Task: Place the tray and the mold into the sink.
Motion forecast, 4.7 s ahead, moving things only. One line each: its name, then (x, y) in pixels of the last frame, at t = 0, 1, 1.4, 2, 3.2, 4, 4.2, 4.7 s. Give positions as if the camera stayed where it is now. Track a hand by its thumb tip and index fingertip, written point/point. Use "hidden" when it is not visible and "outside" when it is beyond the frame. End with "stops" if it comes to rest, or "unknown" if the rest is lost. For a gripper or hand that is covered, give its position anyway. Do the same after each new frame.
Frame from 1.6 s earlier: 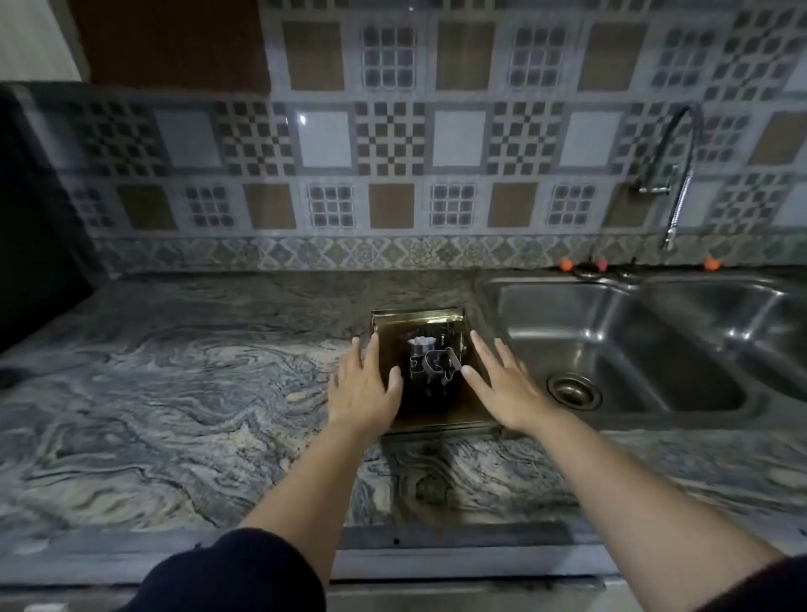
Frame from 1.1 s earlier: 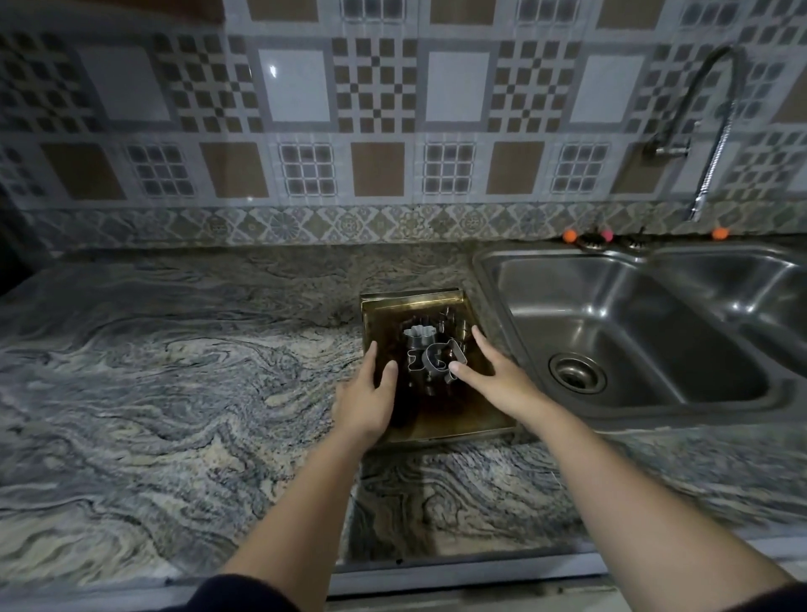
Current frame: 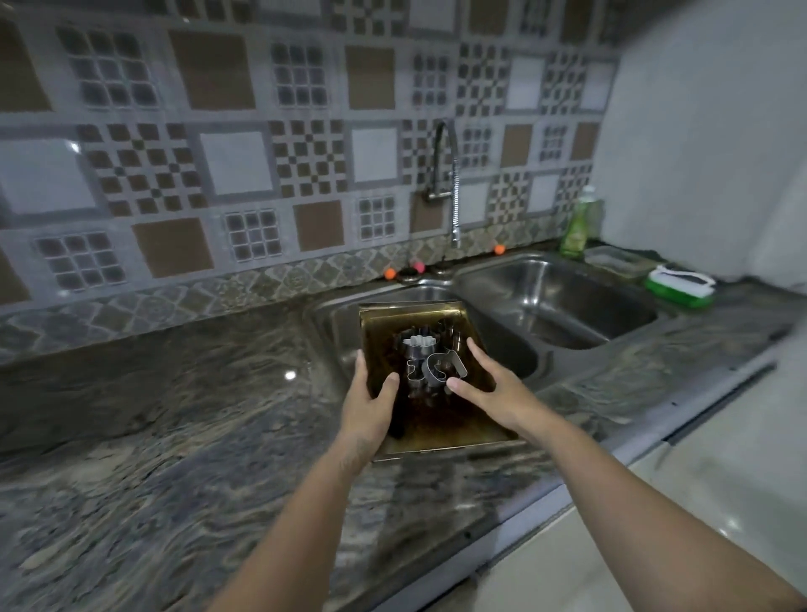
stained metal baking tray: (429, 381) (599, 285) (584, 297) (578, 314) stops
bunch of metal cookie molds: (431, 363) (593, 277) (577, 292) (569, 309) (567, 320) (528, 320) (533, 313) (533, 315)
left hand: (395, 367)/(359, 340) (571, 280)/(550, 269) (560, 298)/(538, 292) (569, 324)/(529, 322) (569, 337)/(550, 324) (517, 337)/(505, 335) (521, 331)/(509, 327) (552, 337)/(527, 328)
right hand: (445, 377)/(466, 335) (604, 283)/(605, 264) (587, 297)/(583, 286) (578, 316)/(569, 305) (571, 341)/(551, 321) (524, 331)/(508, 325) (535, 327)/(516, 317) (578, 326)/(568, 310)

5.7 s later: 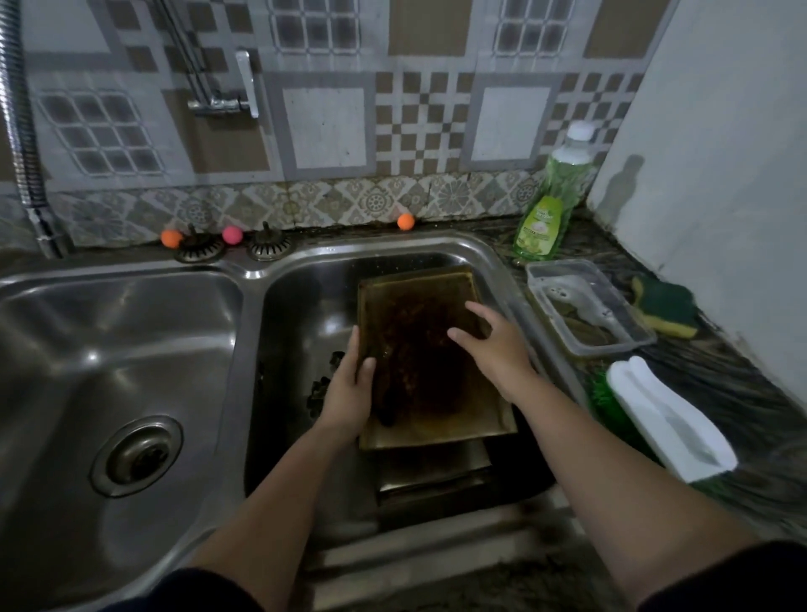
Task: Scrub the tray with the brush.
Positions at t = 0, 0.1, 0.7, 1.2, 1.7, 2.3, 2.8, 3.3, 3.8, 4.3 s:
stained metal baking tray: (426, 357) (431, 348) (469, 327) (469, 311) (465, 304) (474, 302) (456, 289) (388, 279) (348, 280) (329, 328)
white scrub brush with green bristles: (662, 419) (662, 419) (635, 407) (619, 298) (569, 283) (475, 227) (412, 218) (361, 271) (339, 277) (418, 318)
left hand: (372, 356)/(364, 317) (368, 341)/(360, 304) (410, 314)/(391, 276) (394, 305)/(381, 263) (392, 302)/(372, 266) (402, 295)/(387, 253) (393, 283)/(380, 240) (323, 279)/(310, 236) (279, 283)/(265, 236) (268, 328)/(227, 275)
right hand: (452, 326)/(466, 299) (460, 314)/(468, 291) (623, 418)/(650, 359) (614, 300)/(640, 252) (562, 283)/(584, 244) (469, 229)/(498, 181) (404, 224)/(426, 161) (353, 289)/(352, 211) (334, 305)/(314, 225) (411, 345)/(410, 262)

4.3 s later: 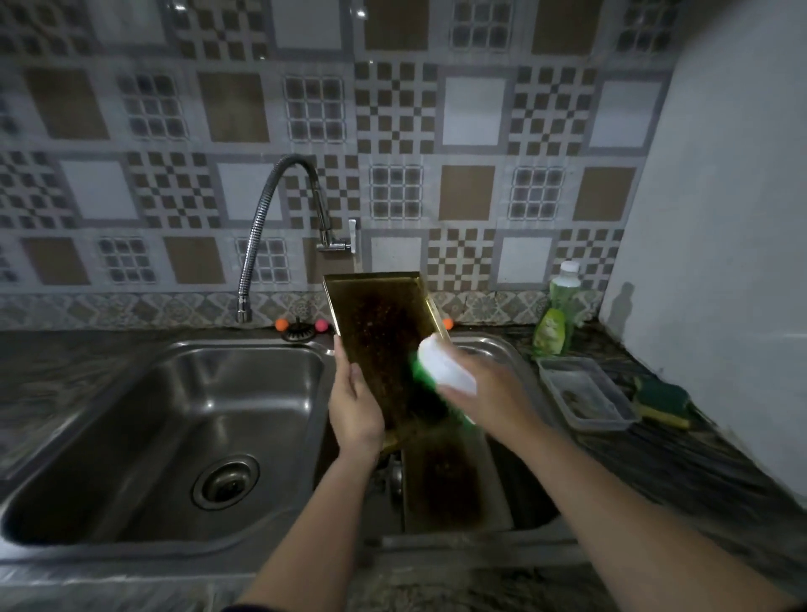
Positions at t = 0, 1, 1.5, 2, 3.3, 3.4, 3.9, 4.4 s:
stained metal baking tray: (391, 353) (430, 379) (438, 386) (428, 357) (376, 378) (381, 377) (335, 386) (220, 418)
white scrub brush with green bristles: (443, 371) (490, 283) (496, 310) (460, 303) (447, 404) (449, 357) (401, 330) (291, 340)
left hand: (354, 364)/(336, 333) (385, 370)/(367, 346) (391, 372)/(391, 350) (392, 344)/(376, 322) (343, 374)/(316, 334) (358, 382)/(341, 334) (305, 407)/(302, 367) (170, 408)/(165, 376)
right hand: (436, 385)/(438, 334) (468, 302)/(497, 264) (473, 314)/(500, 291) (453, 314)/(468, 272) (431, 407)/(444, 359) (421, 356)/(444, 315) (376, 319)/(400, 296) (273, 328)/(304, 309)

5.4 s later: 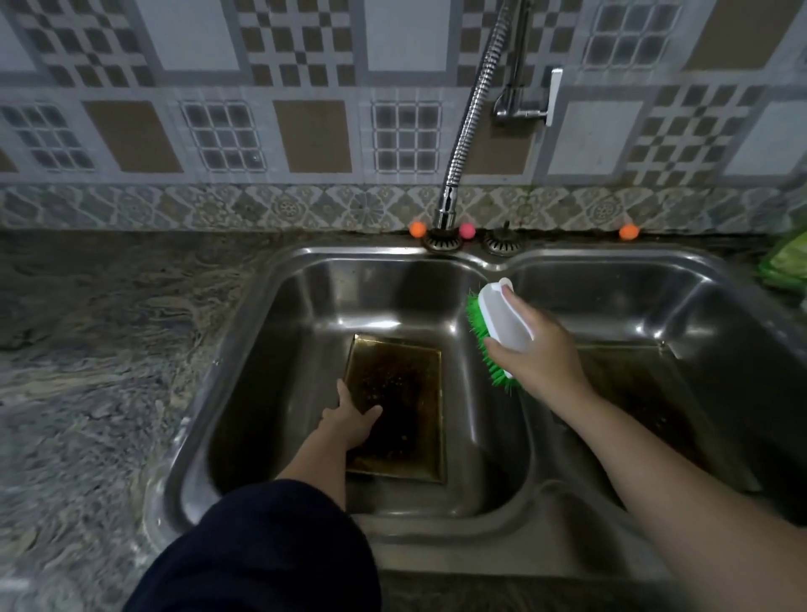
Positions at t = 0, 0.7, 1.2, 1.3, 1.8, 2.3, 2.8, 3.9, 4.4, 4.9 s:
stained metal baking tray: (637, 404) (637, 404) (637, 404) (637, 404) (658, 399) (687, 369) (710, 339) (728, 324) (688, 320) (720, 287)
white scrub brush with green bristles: (499, 327) (701, 333) (731, 352) (731, 353) (721, 358) outside outside (683, 237) (701, 254) (803, 191)
left hand: (379, 406)/(336, 379) (614, 381)/(600, 353) (625, 440)/(601, 387) (614, 434)/(599, 382) (598, 399)/(601, 362) (650, 353)/(631, 318) (652, 333)/(637, 297) (666, 326)/(661, 275) (619, 320)/(621, 272) (700, 354)/(724, 297)
right hand: (488, 339)/(504, 284) (689, 343)/(714, 286) (722, 364)/(735, 309) (720, 367)/(735, 311) (712, 368)/(726, 318) outside outside (670, 249)/(690, 193) (681, 258)/(709, 204) (739, 193)/outside

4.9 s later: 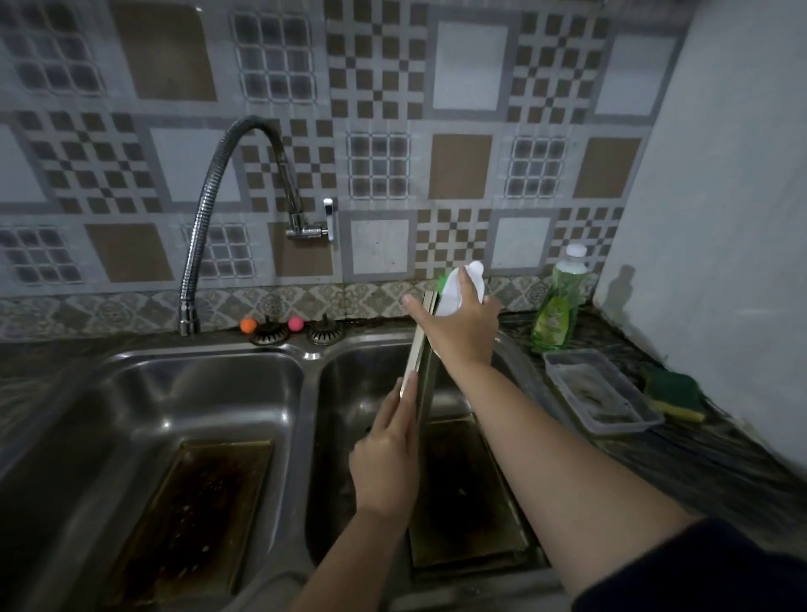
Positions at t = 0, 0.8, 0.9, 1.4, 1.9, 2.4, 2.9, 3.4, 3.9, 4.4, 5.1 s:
stained metal baking tray: (422, 366) (452, 418) (455, 414) (462, 391) (473, 391) (473, 376) (392, 374) (316, 337) (314, 346) (212, 441) (215, 518)
white scrub brush with green bristles: (459, 290) (508, 306) (514, 310) (570, 340) (568, 342) (448, 302) (401, 307) (368, 282) (379, 294) (292, 368) (291, 396)
left hand: (414, 424)/(415, 375) (414, 412)/(388, 379) (414, 415)/(389, 379) (413, 397)/(391, 367) (428, 397)/(404, 372) (433, 381)/(418, 346) (354, 374)/(336, 340) (297, 350)/(280, 303) (261, 358)/(264, 322) (184, 431)/(169, 401) (192, 526)/(159, 490)
right hand: (411, 295)/(463, 264) (492, 317)/(518, 284) (495, 319)/(521, 288) (559, 350)/(570, 313) (561, 348)/(572, 314) (441, 310)/(457, 266) (395, 311)/(411, 271) (318, 276)/(382, 246) (343, 278)/(388, 254) (257, 357)/(309, 330) (278, 409)/(303, 359)

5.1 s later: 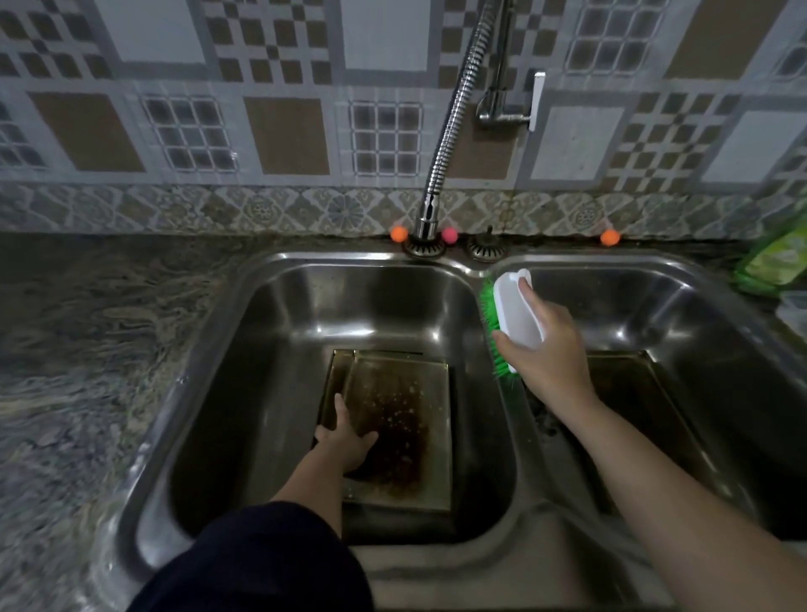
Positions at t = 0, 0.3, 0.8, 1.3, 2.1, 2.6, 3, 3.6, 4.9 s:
stained metal baking tray: (637, 410) (637, 410) (637, 410) (637, 410) (656, 417) (665, 413) (711, 363) (762, 336) (724, 308)
white scrub brush with green bristles: (511, 319) (524, 326) (641, 335) (727, 352) (730, 354) outside outside (734, 263) (780, 276)
left hand: (374, 433)/(333, 395) (372, 418)/(335, 383) (566, 355)/(561, 333) (600, 431)/(578, 394) (594, 402)/(591, 364) (619, 389)/(617, 351) (650, 345)/(635, 304) (691, 319)/(671, 273) (663, 298)/(659, 242)
right hand: (496, 332)/(524, 278) (509, 338)/(536, 282) (627, 349)/(656, 291) (714, 365)/(734, 310) (717, 366)/(734, 313) outside outside (726, 276)/(744, 220) (763, 276)/(776, 225)

